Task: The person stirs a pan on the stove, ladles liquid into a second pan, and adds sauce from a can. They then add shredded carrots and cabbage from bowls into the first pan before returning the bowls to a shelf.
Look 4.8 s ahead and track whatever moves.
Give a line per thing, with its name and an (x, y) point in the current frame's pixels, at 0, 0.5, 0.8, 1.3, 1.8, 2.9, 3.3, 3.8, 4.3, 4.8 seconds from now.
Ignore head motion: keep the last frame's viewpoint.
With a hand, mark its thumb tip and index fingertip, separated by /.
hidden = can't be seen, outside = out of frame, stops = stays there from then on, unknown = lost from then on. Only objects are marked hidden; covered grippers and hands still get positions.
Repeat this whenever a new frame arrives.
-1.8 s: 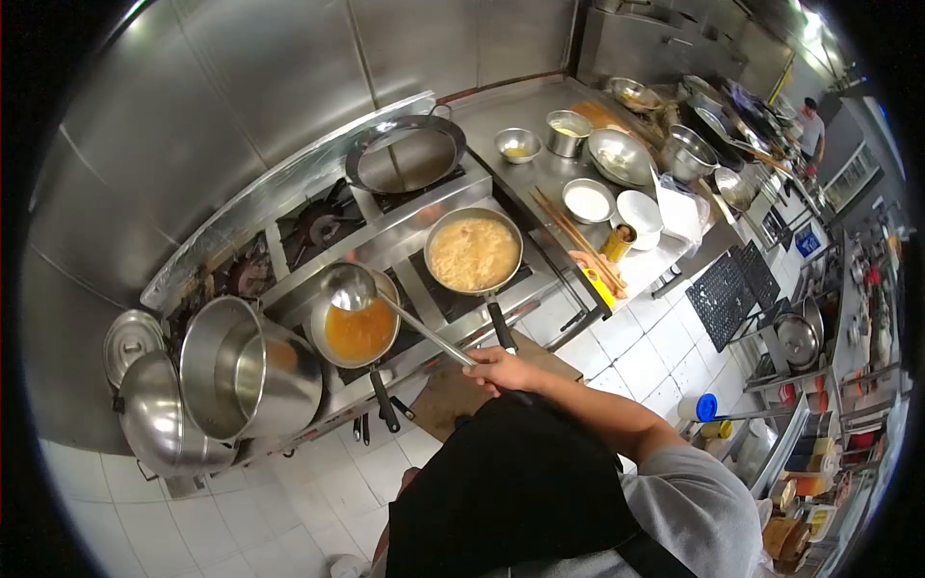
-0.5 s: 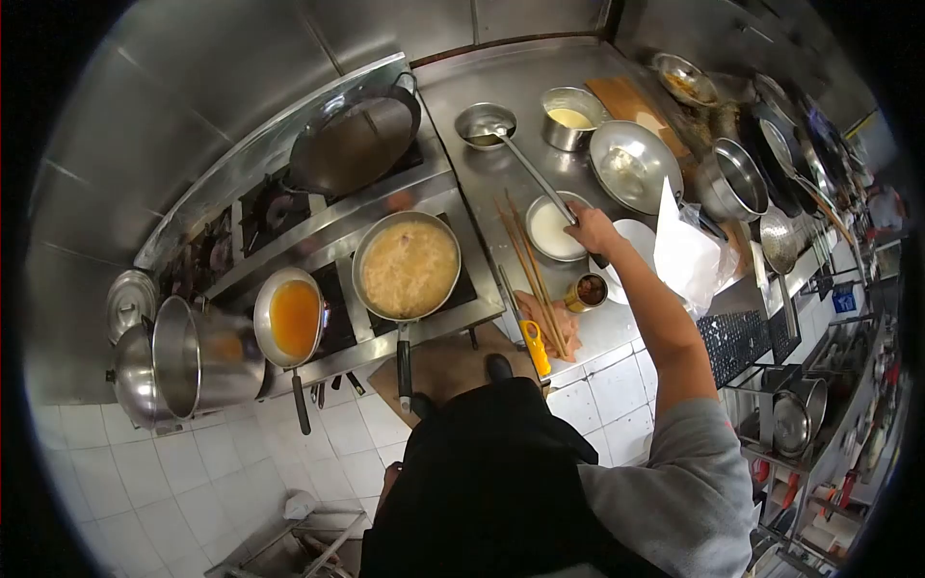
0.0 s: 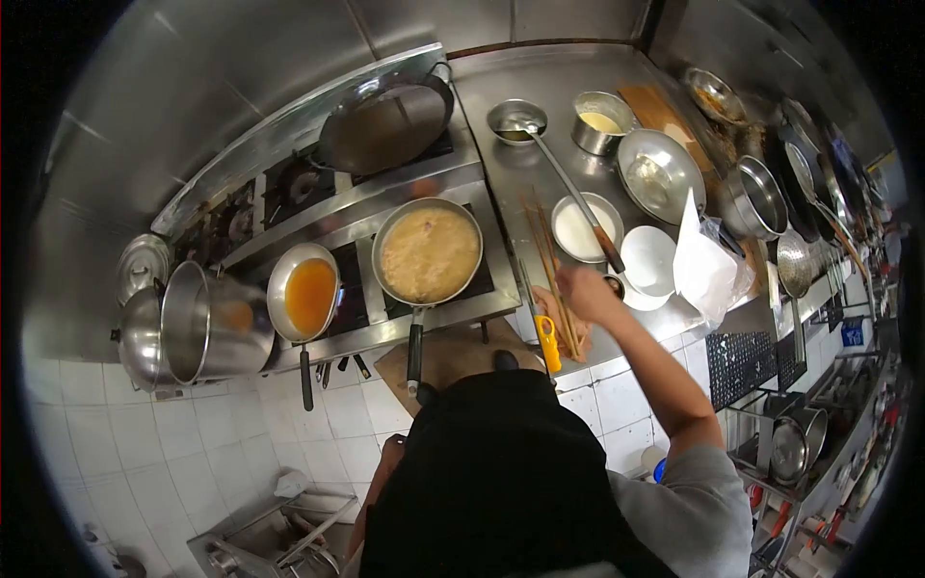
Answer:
long wooden chopstick: (555, 269) (557, 260) (514, 264) (473, 269) (504, 249) (512, 280) (511, 265) (513, 267) (550, 279) (561, 287)
long wooden chopstick: (546, 272) (538, 259) (500, 271) (363, 324) (359, 321) (382, 320) (383, 322) (367, 334) (385, 296) (509, 311)
left hand: (406, 440)/(403, 441) (393, 404)/(389, 403) (432, 364)/(449, 364) (367, 321)/(378, 326) (356, 335)/(356, 325) (371, 332)/(374, 325) (372, 338)/(373, 333) (360, 348)/(361, 343) (382, 320)/(390, 319) (508, 290)/(511, 296)
right hand: (559, 283)/(563, 278) (558, 293)/(567, 270) (533, 328)/(534, 300) (497, 309)/(489, 291) (513, 258)/(512, 253) (519, 281)/(524, 281) (516, 270)/(519, 268) (528, 278)/(530, 279) (558, 332)/(570, 314) (526, 346)/(525, 334)

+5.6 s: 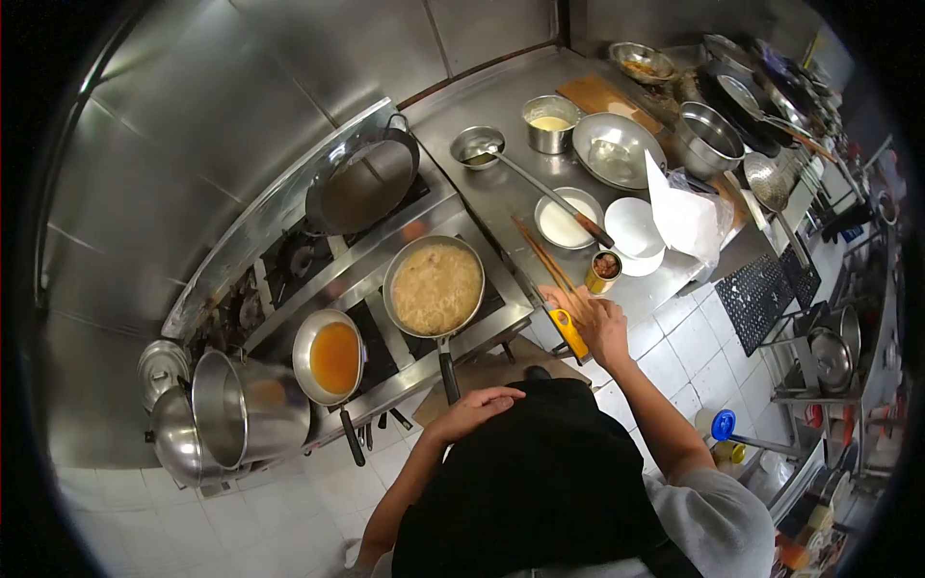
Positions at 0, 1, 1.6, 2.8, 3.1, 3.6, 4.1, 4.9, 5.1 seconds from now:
left hand: (511, 401)/(522, 396) outside/(487, 571) (516, 506)/(511, 518) (475, 475)/(469, 482) (466, 473)/(462, 476) (455, 466)/(451, 465) (435, 472)/(435, 483) (470, 477)/(473, 487) (460, 464)/(463, 472)
right hand: (587, 324)/(592, 302) (590, 509)/(590, 510) (601, 496)/(600, 494) (599, 491)/(600, 489) (599, 495)/(601, 492) (579, 460)/(582, 457) (572, 273)/(571, 262) (563, 206)/(559, 187) (560, 208)/(557, 188)

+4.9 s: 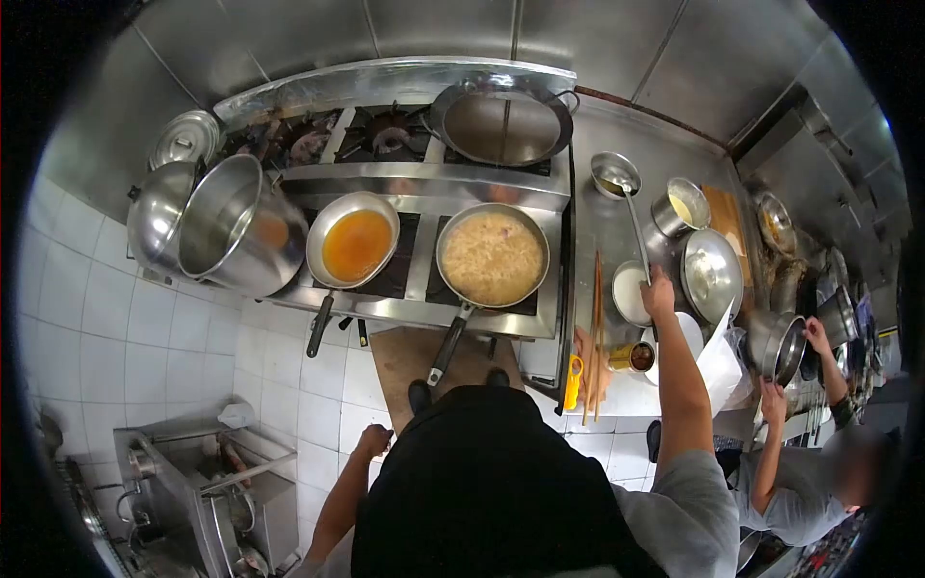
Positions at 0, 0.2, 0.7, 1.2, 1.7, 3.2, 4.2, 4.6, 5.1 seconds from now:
open white box with plastic liner: (721, 361) (721, 361) (721, 361) (721, 361) (721, 361) (721, 361) (719, 368) (703, 453) (715, 413)
left hand: (393, 432)/(389, 441) (394, 416)/(391, 423) (379, 418)/(372, 428) (354, 419)/(349, 430) (360, 418)/(350, 416) (500, 480)/(498, 479) (574, 439)/(567, 439) (639, 456)/(637, 450) (674, 467)/(693, 442)
right hand: (645, 281)/(653, 265) (640, 280)/(650, 264) (533, 332)/(529, 322) (491, 423)/(494, 425) (496, 461)/(498, 458) (447, 515)/(460, 510) (714, 416)/(714, 417) (675, 499)/(676, 497) (672, 452)/(676, 451)

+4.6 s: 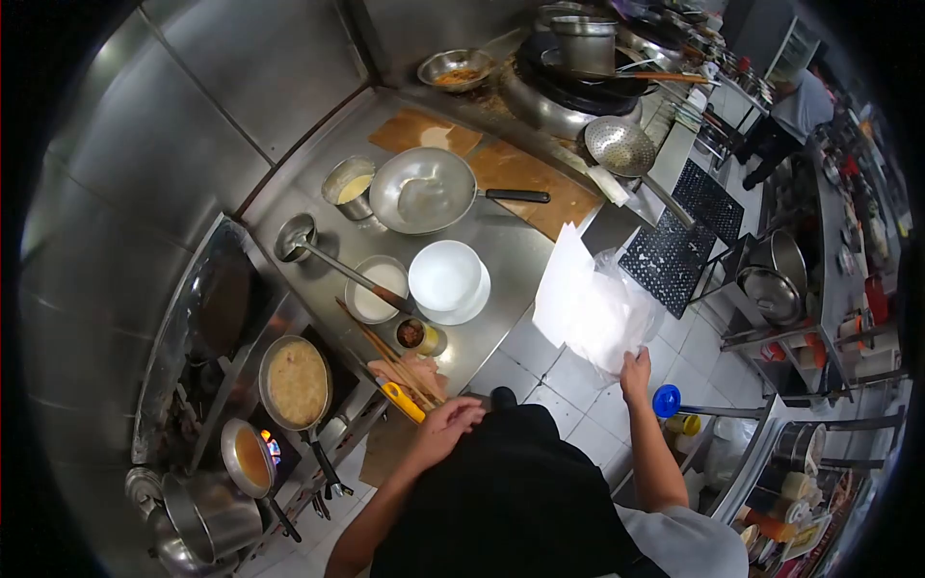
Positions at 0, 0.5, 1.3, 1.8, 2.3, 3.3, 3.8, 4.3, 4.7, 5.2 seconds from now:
open white box with plastic liner: (587, 303) (550, 265) (517, 212) (513, 202) stops
yellow sauce can: (421, 337) (421, 337) (421, 337) (421, 337) (421, 337) (417, 336) (422, 334) (311, 379) (299, 377) (304, 368)
left hand: (474, 412)/(478, 403) (517, 384)/(507, 345) (454, 421)/(449, 411) (449, 419)/(442, 410) (446, 421)/(439, 414) (435, 443)/(428, 437) (411, 506)/(405, 506) (379, 511)/(380, 512) (394, 545)/(399, 550) (374, 535)/(382, 537)
right hand: (627, 353)/(630, 347) (566, 333)/(576, 323) (517, 270)/(512, 280) (527, 293)/(524, 301) (523, 363)/(522, 366) (409, 362)/(414, 325) (409, 364)/(406, 333) (314, 400)/(291, 375) (301, 393)/(280, 374) (306, 388)/(284, 364)

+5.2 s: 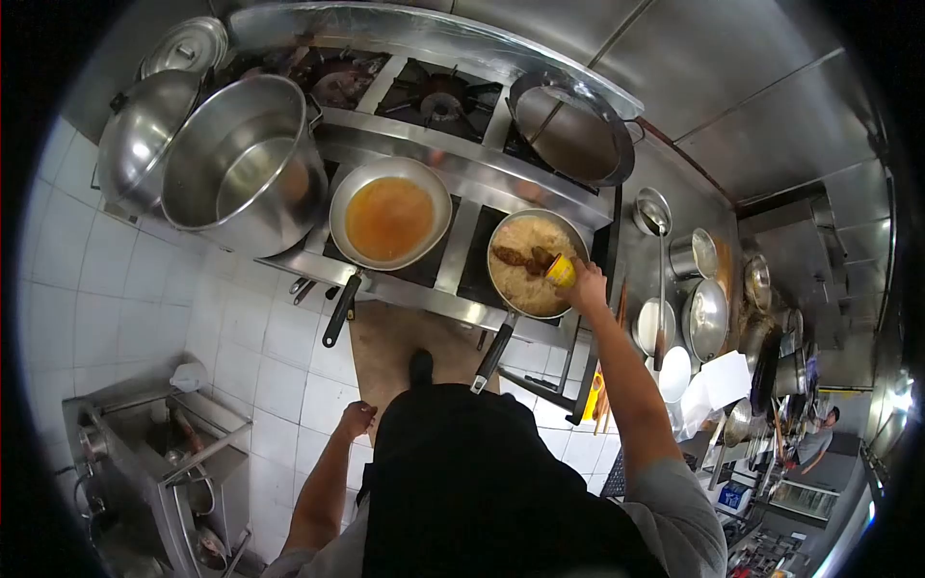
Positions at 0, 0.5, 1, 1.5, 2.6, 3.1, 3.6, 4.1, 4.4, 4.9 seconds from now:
yellow sauce can: (562, 272) (560, 286) (561, 281) (578, 275) (594, 333) (530, 518) (592, 540) (622, 559) (626, 570) (631, 570)
left hand: (374, 406)/(372, 412) (365, 418)/(360, 423) (397, 448)/(395, 452) (394, 458)/(391, 458) (336, 499)/(332, 496) (399, 460)/(392, 456) (594, 526)/(595, 517) (631, 511)/(624, 508) (662, 525)/(655, 522) (666, 558)/(661, 556)
right hand: (560, 293)/(574, 258) (561, 306)/(571, 272) (566, 304)/(571, 270) (582, 291)/(589, 259) (579, 343)/(601, 334) (527, 521)/(538, 518) (593, 543)/(601, 543) (630, 559)/(624, 564) (636, 569)/(628, 574) (640, 572)/(630, 574)

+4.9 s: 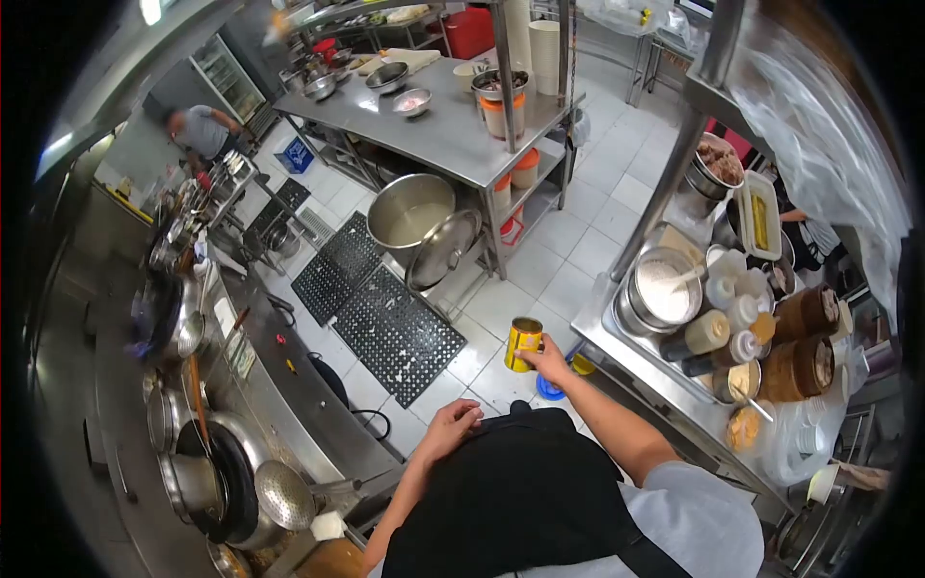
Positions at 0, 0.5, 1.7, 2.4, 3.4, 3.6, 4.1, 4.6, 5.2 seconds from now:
yellow sauce can: (523, 344) (578, 252) hidden hidden hidden hidden hidden hidden hidden
left hand: (478, 413)/(481, 409) (460, 294)/(465, 297) (489, 172)/(491, 182) (483, 238)/(490, 249) (516, 477)/(516, 476) (528, 517)/(526, 514) (576, 564)/(569, 561) outside (785, 536)/(782, 533)
right hand: (517, 354)/(528, 340) (570, 247)/(584, 250) (577, 185)/(576, 194) (518, 286)/(525, 291) (517, 481)/(513, 488) (526, 509)/(519, 511) (473, 513)/(473, 511) (558, 563)/(553, 560) outside

